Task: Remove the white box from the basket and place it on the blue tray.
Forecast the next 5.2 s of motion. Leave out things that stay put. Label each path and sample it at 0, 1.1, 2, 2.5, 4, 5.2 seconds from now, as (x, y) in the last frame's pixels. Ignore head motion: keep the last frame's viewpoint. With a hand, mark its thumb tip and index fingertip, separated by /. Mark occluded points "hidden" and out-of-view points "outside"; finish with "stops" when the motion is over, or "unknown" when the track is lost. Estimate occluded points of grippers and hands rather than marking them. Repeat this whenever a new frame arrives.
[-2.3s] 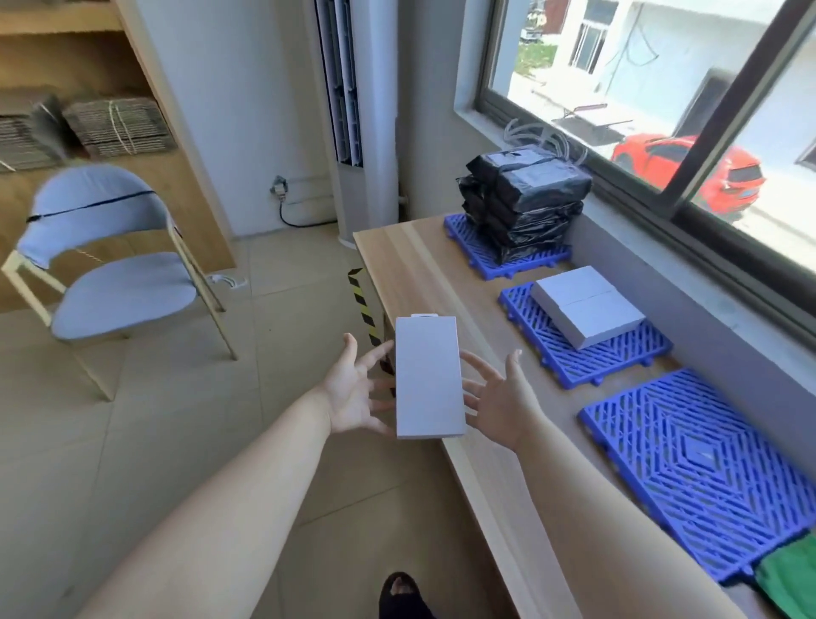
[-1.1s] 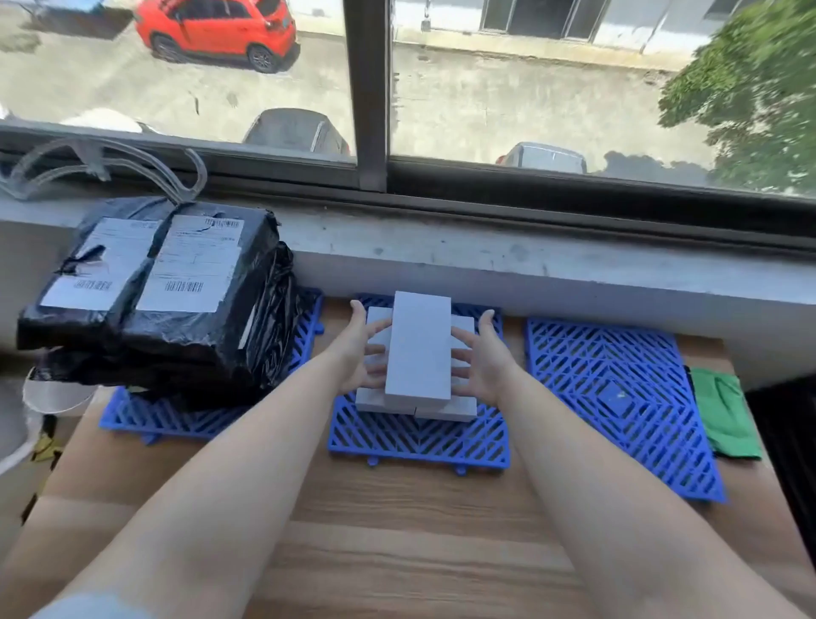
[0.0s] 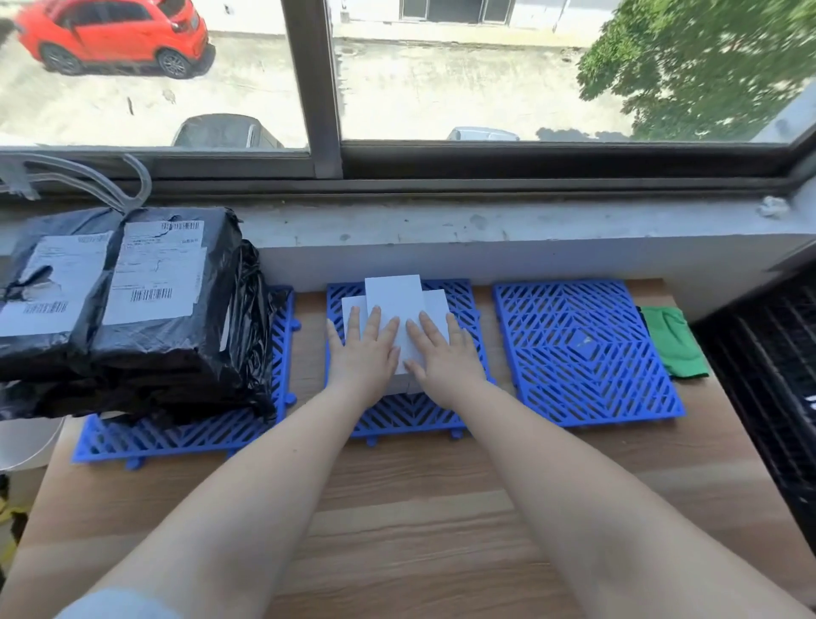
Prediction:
left hand: (395, 344)/(392, 311) outside outside outside outside outside
right hand: (409, 355)/(412, 318) outside outside outside outside outside

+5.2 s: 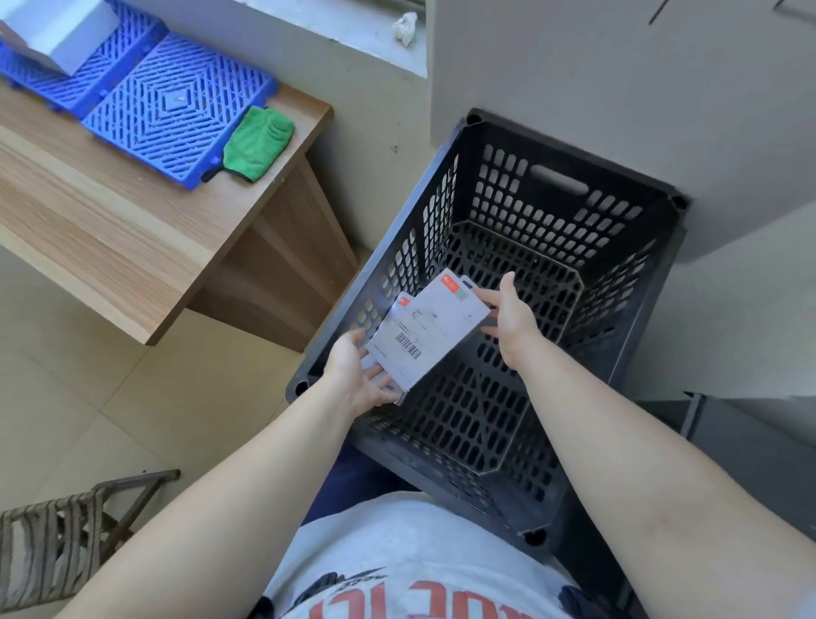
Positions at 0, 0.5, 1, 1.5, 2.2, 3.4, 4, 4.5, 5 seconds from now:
white box with orange logo and one barcode: (427, 329) (506, 216) (368, 89) (21, 80) outside (143, 73) stops
left hand: (369, 331)/(380, 347) (423, 223)/(427, 240) (312, 148)/(330, 158) outside/(11, 158) outside (98, 22)/(132, 59) (119, 70)/(144, 50) (159, 308)/(201, 274) (310, 395)/(361, 372)
right hand: (506, 273)/(462, 294) (626, 149)/(563, 159) outside (25, 116)/(59, 87) (13, 17)/(19, 44) (156, 47)/(159, 70) (143, 107)/(172, 78) (157, 349)/(204, 313) (297, 461)/(342, 420)

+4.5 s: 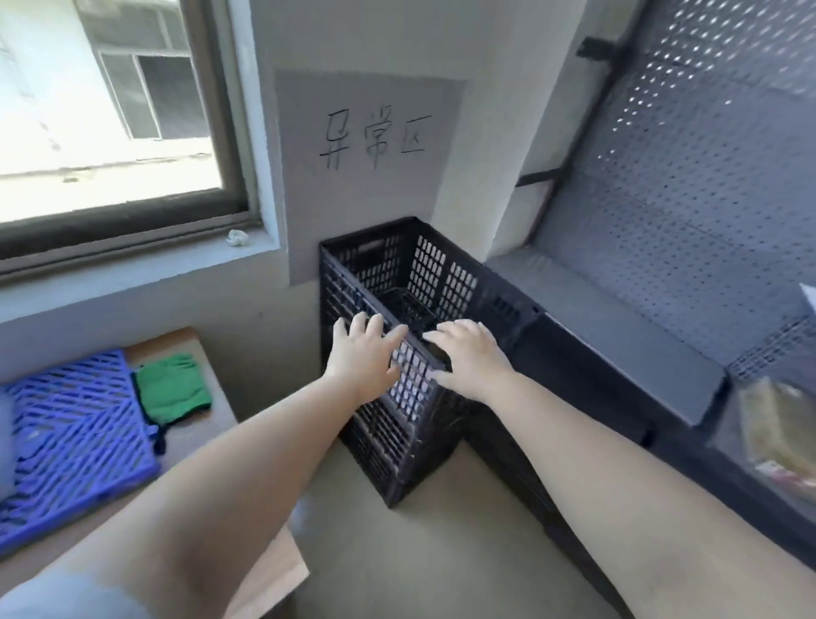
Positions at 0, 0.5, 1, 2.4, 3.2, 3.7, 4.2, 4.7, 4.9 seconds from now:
white box with product picture and hang tab: (421, 366) (421, 366) (421, 366) (419, 361) (419, 365) (423, 335) (403, 243) (278, 280) (203, 375)
left hand: (399, 366)/(400, 324) (465, 341)/(463, 313) (449, 324)/(445, 299) (402, 343)/(402, 355) (395, 340)/(400, 352) (399, 329)/(405, 335) (371, 239)/(384, 240) (205, 294)/(246, 282) (86, 414)/(153, 384)
right hand: (428, 370)/(424, 329) (500, 344)/(488, 315) (470, 320)/(457, 301) (429, 320)/(421, 353) (424, 355)/(419, 350) (435, 318)/(428, 314) (436, 204)/(413, 231) (327, 208)/(286, 250) (261, 274)/(214, 334)

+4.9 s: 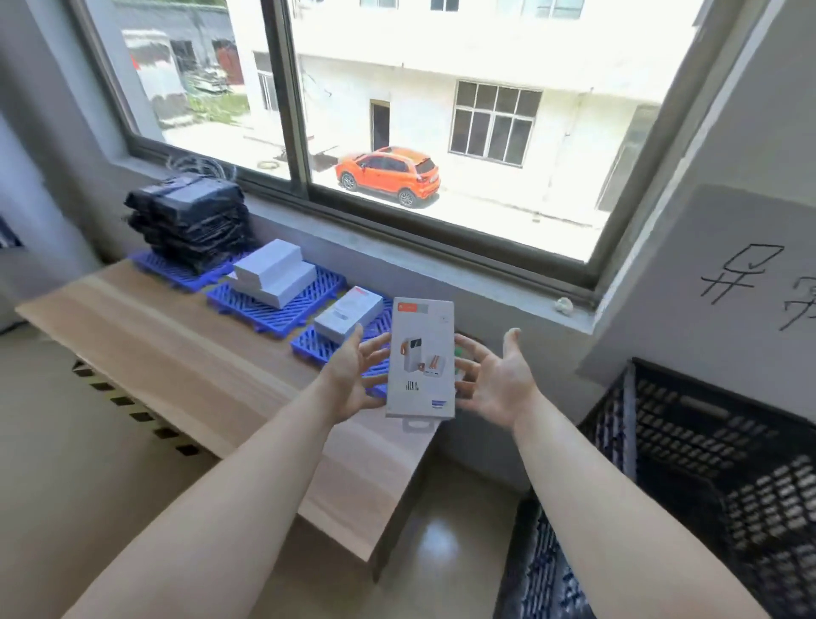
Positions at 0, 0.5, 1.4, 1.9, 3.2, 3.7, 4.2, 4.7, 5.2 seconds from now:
white box with product picture and hang tab: (422, 359) (378, 345) (389, 334) stops
left hand: (362, 326)/(398, 339) (332, 308)/(358, 326) (373, 288)/(378, 308) (353, 317)/(362, 300) (425, 358)/(440, 342) (624, 556)/(658, 513) (745, 571)/(772, 537) (713, 543)/(725, 500) (678, 581)/(666, 522)
right hand: (511, 328)/(450, 342) (440, 308)/(401, 324) (427, 311)/(405, 320) (360, 323)/(382, 314) (435, 380)/(463, 358) (671, 616)/(716, 564) outside/(815, 571) (750, 551)/(757, 511) (696, 556)/(683, 520)

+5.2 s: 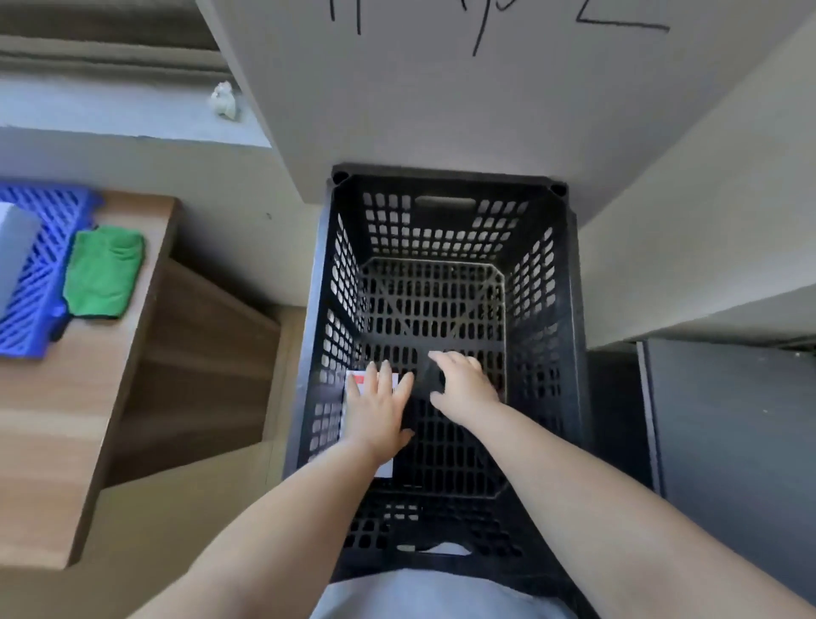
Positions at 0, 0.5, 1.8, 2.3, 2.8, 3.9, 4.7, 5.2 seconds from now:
white box with product picture and two barcodes: (371, 422) (371, 422) (372, 423) (370, 424) (376, 424) (354, 251) outside outside
left hand: (413, 426)/(406, 367) (359, 396)/(362, 393) (345, 400)/(369, 407) (341, 398)/(353, 402) (311, 401)/(339, 396) (313, 295)/(305, 257) outside outside
right hand: (434, 391)/(431, 350) (421, 391)/(405, 403) (406, 413)/(400, 415) (410, 455)/(394, 420) (382, 430)/(398, 409) (412, 283)/(385, 222) outside outside

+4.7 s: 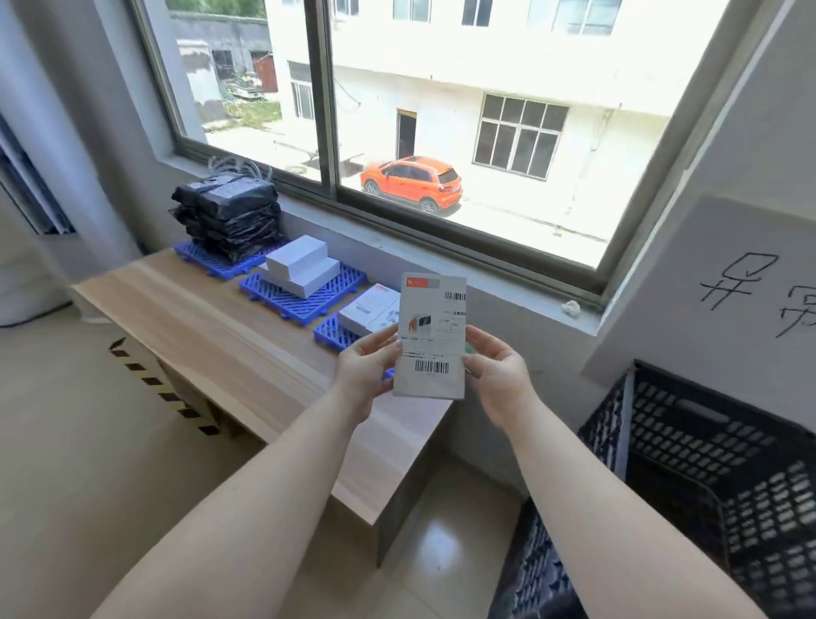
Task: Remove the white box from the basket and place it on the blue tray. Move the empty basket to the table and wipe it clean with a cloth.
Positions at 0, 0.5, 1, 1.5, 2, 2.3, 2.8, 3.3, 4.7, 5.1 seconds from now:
white box with product picture and two barcodes: (431, 336) (399, 315) (386, 305) stops
left hand: (403, 345)/(402, 330) (375, 312)/(376, 306) (366, 290)/(372, 289) (359, 287)/(376, 278) (363, 293)/(379, 288) (364, 293)/(379, 289) (392, 308)/(409, 298) (506, 350)/(526, 331) (692, 478)/(700, 458) (679, 446)/(651, 414)
right hand: (458, 358)/(460, 333) (418, 322)/(423, 307) (401, 310)/(404, 303) (389, 312)/(393, 301) (375, 308)/(395, 297) (375, 309)/(394, 298) (407, 324)/(424, 310) (521, 377)/(548, 359) (798, 533)/(809, 505) outside

